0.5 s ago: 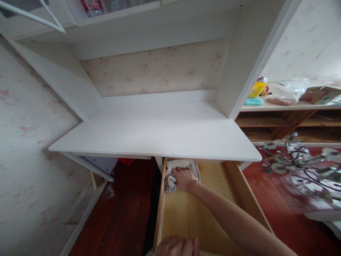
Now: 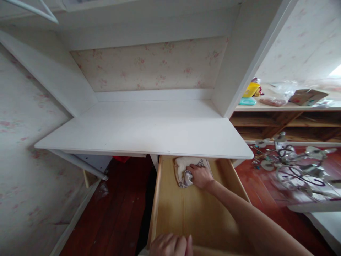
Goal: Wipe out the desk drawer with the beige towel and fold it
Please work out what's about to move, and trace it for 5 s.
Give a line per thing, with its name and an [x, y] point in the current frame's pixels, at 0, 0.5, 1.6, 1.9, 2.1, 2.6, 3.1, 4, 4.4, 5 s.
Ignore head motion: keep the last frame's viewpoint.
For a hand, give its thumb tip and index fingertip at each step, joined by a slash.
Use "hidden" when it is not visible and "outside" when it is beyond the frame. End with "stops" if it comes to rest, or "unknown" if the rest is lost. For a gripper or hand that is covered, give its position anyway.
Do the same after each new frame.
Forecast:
beige patterned towel: [192, 171] [207, 173] [179, 211] [176, 183] [177, 169] [205, 171] [196, 182] [177, 207] [177, 170] [202, 168]
right hand: [194, 177]/[189, 172] [212, 181]/[207, 178] [176, 239]/[171, 221] [176, 196]/[170, 184] [175, 181]/[169, 168] [210, 181]/[201, 172] unknown

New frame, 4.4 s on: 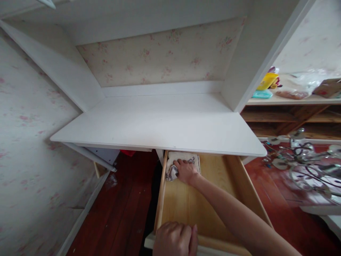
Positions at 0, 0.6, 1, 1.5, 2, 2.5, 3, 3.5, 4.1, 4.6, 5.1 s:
beige patterned towel: [182, 165] [208, 165] [216, 181] [200, 191] [183, 202] [173, 200] [172, 170] [191, 158] [211, 177] [215, 183] [225, 180]
left hand: [190, 225]/[188, 239] [190, 225]/[189, 239] [191, 227]/[190, 242] [191, 227]/[190, 241] [190, 229]/[188, 245] [189, 235]/[187, 253] unknown
right hand: [178, 174]/[175, 165] [209, 175]/[203, 168] [223, 192]/[216, 187] unknown

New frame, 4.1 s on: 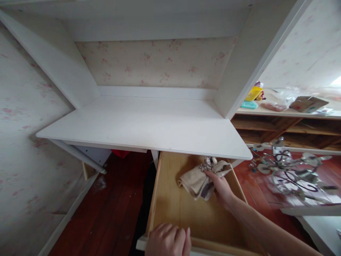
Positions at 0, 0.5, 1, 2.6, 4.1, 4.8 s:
beige patterned towel: [204, 178] [207, 183] [216, 181] [185, 180] hidden [249, 221]
left hand: [184, 226]/[181, 243] [184, 227]/[183, 243] [185, 227]/[182, 243] [181, 236]/[180, 252] unknown
right hand: [205, 170]/[204, 170] [211, 186]/[206, 191] [223, 183]/[217, 182] [186, 170]/[185, 168] unknown

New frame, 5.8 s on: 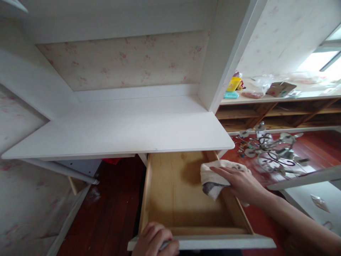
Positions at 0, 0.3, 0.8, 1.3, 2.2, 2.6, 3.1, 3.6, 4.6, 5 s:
beige patterned towel: [221, 178] [236, 195] [163, 195] [174, 179] [238, 184] [217, 174] [199, 166] [207, 160] [158, 164] [186, 166]
wooden desk drawer with white front: hidden [184, 182] [186, 180] [189, 180] [180, 160] [175, 155] stops
right hand: [232, 182]/[211, 168] [256, 204]/[232, 188] [168, 210]/[153, 198] [186, 184]/[176, 166] [245, 180]/[244, 175] unknown

